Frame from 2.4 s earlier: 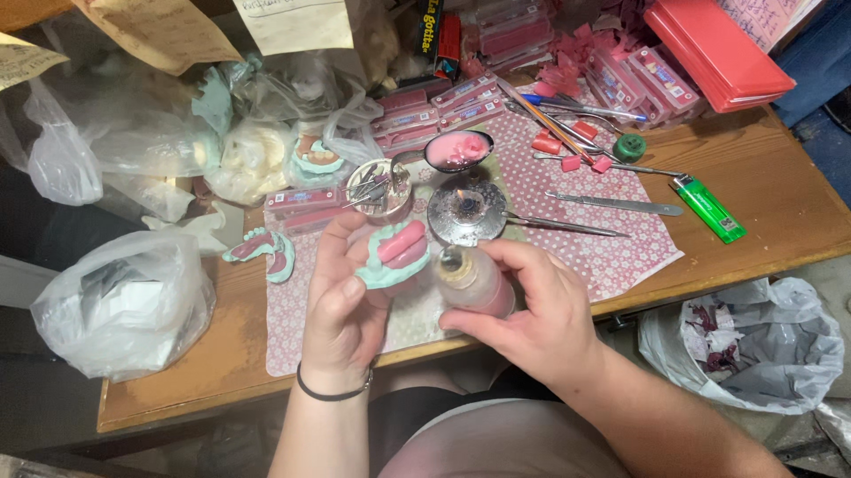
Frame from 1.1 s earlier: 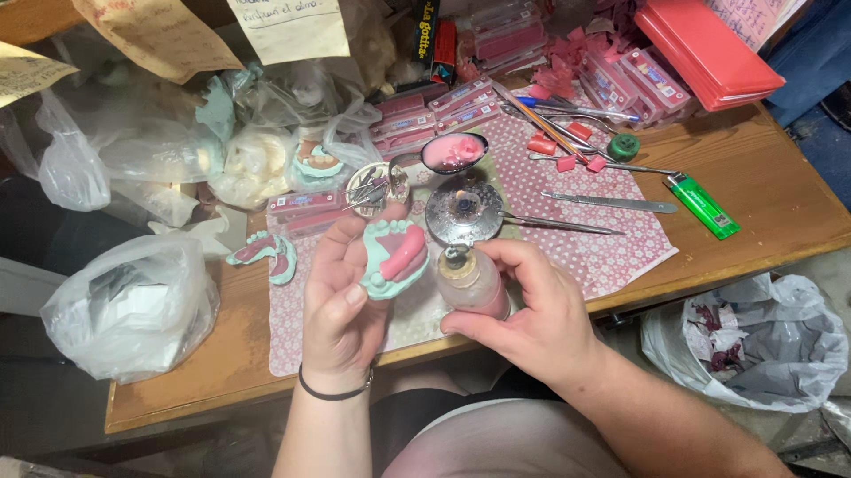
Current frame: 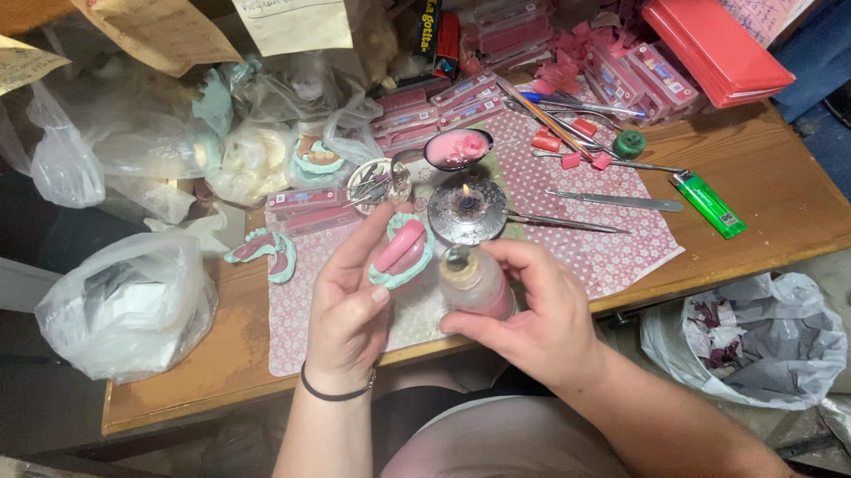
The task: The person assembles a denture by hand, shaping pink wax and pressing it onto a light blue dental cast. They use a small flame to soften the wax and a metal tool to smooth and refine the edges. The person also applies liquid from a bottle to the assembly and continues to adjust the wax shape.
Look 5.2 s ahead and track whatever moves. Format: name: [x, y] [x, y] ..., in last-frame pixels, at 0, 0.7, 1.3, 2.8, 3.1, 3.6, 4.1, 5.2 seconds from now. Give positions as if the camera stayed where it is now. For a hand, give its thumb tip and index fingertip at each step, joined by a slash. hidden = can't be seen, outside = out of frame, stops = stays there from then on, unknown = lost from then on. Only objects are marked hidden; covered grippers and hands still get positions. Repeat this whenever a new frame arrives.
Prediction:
light blue dental cast with thick pink wax rim: [400, 251] [404, 260] [408, 252] [410, 240] [385, 238] [367, 230] [358, 231] [358, 234]
translucent plastic bottle with nozzle: [475, 283] [478, 278] [479, 287] [500, 254] [583, 233] [829, 165] [795, 175] [795, 175]
metal wax spatula tool: [565, 223] [565, 223] [565, 223] [565, 223] [565, 223] [565, 223] [565, 223] [467, 274]
left hand: [390, 296]/[385, 210] [392, 303]/[393, 210] [394, 297]/[379, 212] [436, 281]/[374, 225] [422, 287]/[352, 227] [392, 275]/[331, 210] [395, 268]/[332, 225] [389, 269]/[341, 222]
right hand: [449, 327]/[485, 253] [458, 315]/[493, 250] [451, 325]/[487, 258] [469, 291]/[512, 227] [543, 270]/[610, 207] [806, 175]/outside [633, 217]/[637, 218] [478, 267]/[463, 267]

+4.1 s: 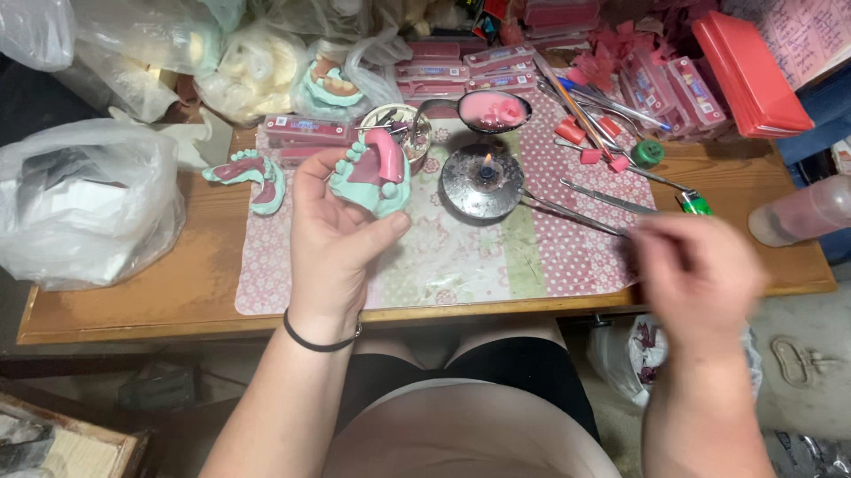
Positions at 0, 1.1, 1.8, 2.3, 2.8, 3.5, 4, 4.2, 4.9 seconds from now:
metal wax spatula tool: [585, 220] [475, 237] [490, 233] [498, 233] [494, 233] [502, 235] [504, 245] [565, 204] [586, 163]
right hand: [640, 223]/[645, 225] [492, 238]/[472, 236] [498, 240]/[479, 241] [494, 238]/[480, 241] [503, 237]/[485, 241] [505, 238]/[486, 244] [512, 248]/[492, 252] [572, 204]/[557, 196] [590, 168]/[574, 151]

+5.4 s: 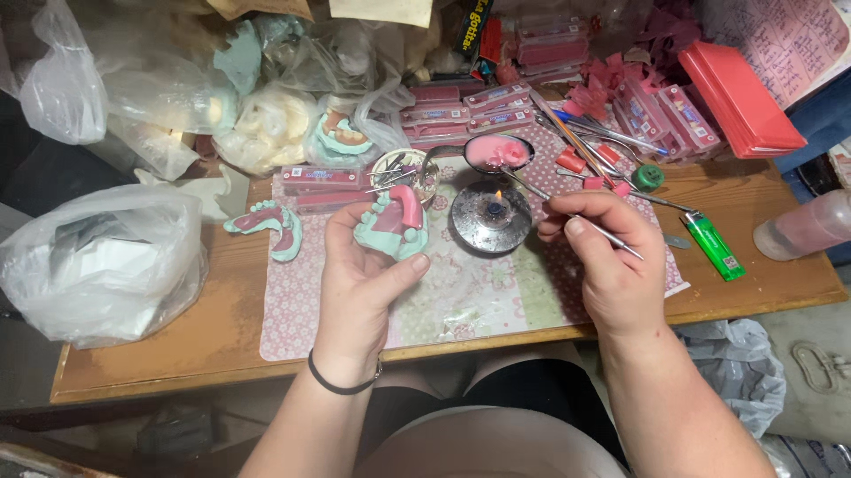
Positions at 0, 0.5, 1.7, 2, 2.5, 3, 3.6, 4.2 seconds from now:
metal wax spatula tool: [572, 214] [583, 224] [607, 200] [622, 212] [573, 219] [581, 215] [596, 194] [585, 207]
right hand: [570, 223]/[558, 207] [585, 230]/[573, 218] [630, 195]/[598, 185] [634, 201]/[602, 199] [591, 213]/[561, 207] [597, 209]/[566, 203] [598, 196]/[581, 179] [595, 198]/[571, 194]

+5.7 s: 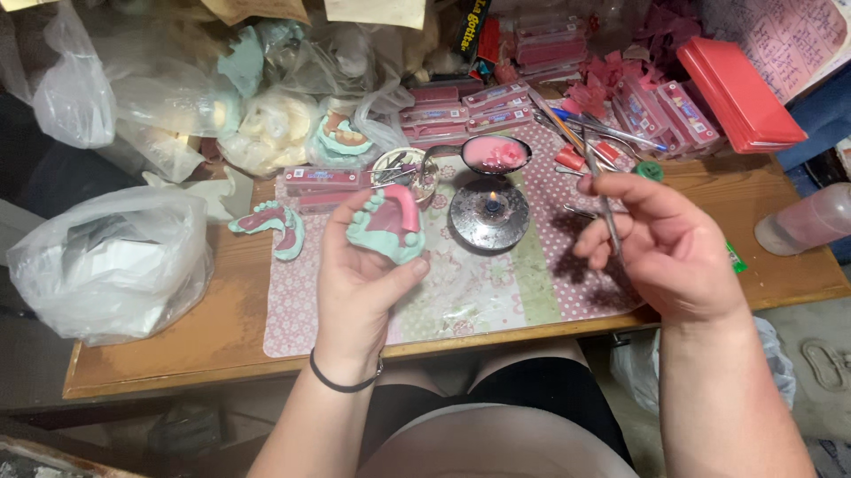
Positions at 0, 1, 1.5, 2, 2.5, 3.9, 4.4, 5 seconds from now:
light blue dental cast with thick pink wax rim: [386, 224] [331, 275] [326, 277] [329, 287] [324, 281] stops
metal wax spatula tool: [600, 194] [578, 233] stops
left hand: [427, 267]/[371, 197] [363, 305]/[300, 245] [322, 298]/[309, 251] [320, 302]/[321, 276] [344, 305]/[323, 272] [295, 306]/[322, 293] [297, 307]/[327, 293] [301, 306]/[329, 295]
right hand: [619, 259]/[601, 186] [347, 307]/[325, 250] [373, 268]/[307, 251] [362, 280]/[313, 264] [356, 287]/[327, 277] [355, 283]/[338, 285] [361, 281]/[341, 288] [366, 280]/[347, 289]

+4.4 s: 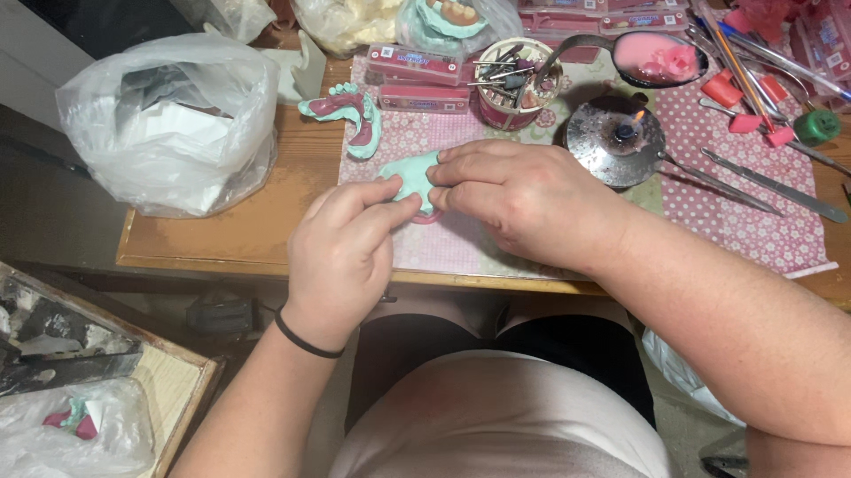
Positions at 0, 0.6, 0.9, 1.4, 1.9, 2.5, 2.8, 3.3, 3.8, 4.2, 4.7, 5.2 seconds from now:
light blue dental cast with thick pink wax rim: [414, 185] [413, 185] [413, 184] [416, 186] [419, 184] [429, 188] [433, 183] [451, 219] [477, 228] [475, 229] [476, 228] [435, 181]
left hand: [378, 212]/[416, 203] [381, 212]/[416, 206] [373, 218]/[412, 205] [374, 214]/[409, 206] [372, 215]/[409, 205] [428, 220]/[424, 167] [448, 218]/[435, 142] [398, 177]/[474, 214] [432, 186]/[495, 225] [431, 185]/[485, 237] [431, 181]/[489, 234] [390, 174]/[439, 149]
right hand: [458, 196]/[435, 199] [463, 196]/[439, 202] [457, 199]/[435, 199] [484, 191]/[437, 192] [473, 191]/[438, 190] [509, 172]/[448, 160] [510, 170]/[456, 155] [490, 222]/[488, 156] [498, 214]/[497, 184] [491, 214]/[494, 187] [492, 211]/[491, 184] [493, 165]/[522, 45]

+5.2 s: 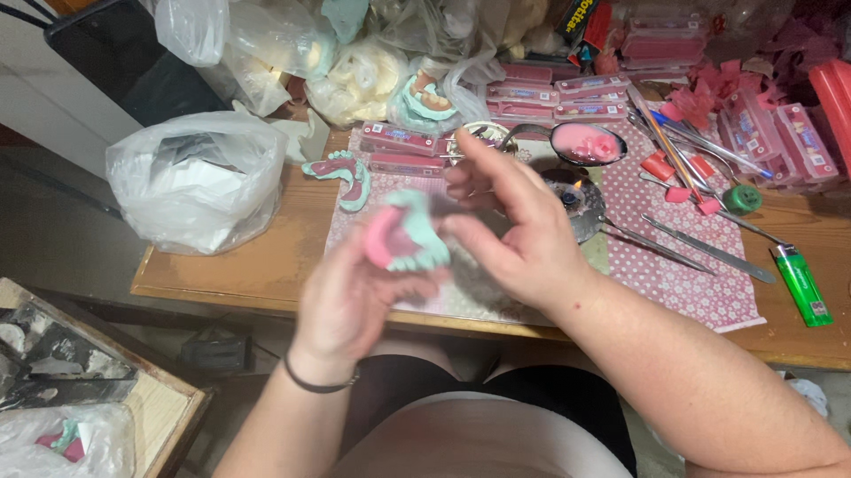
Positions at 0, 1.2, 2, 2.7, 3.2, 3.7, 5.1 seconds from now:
light blue dental cast with thick pink wax rim: [406, 232] [265, 245] stops
horseshoe-shaped light blue dental cast with dark pink base: [344, 171] [338, 169] [490, 244] [484, 244] [482, 253] [477, 238] [473, 246]
small pink wax piece: [677, 194] [677, 194] [677, 194] hidden hidden [647, 221] [447, 227]
left hand: [365, 226]/[411, 207] [288, 275]/[222, 247] [478, 315]/[452, 263] [474, 289]/[468, 268] [454, 290]/[453, 265] [463, 291]/[451, 243] [446, 230]/[441, 228]
right hand: [446, 222]/[463, 136] [350, 216]/[342, 194] [612, 209]/[611, 212] [696, 184]/[706, 172] [701, 231]/[699, 224] [652, 230]/[695, 240] [482, 269]/[490, 216]

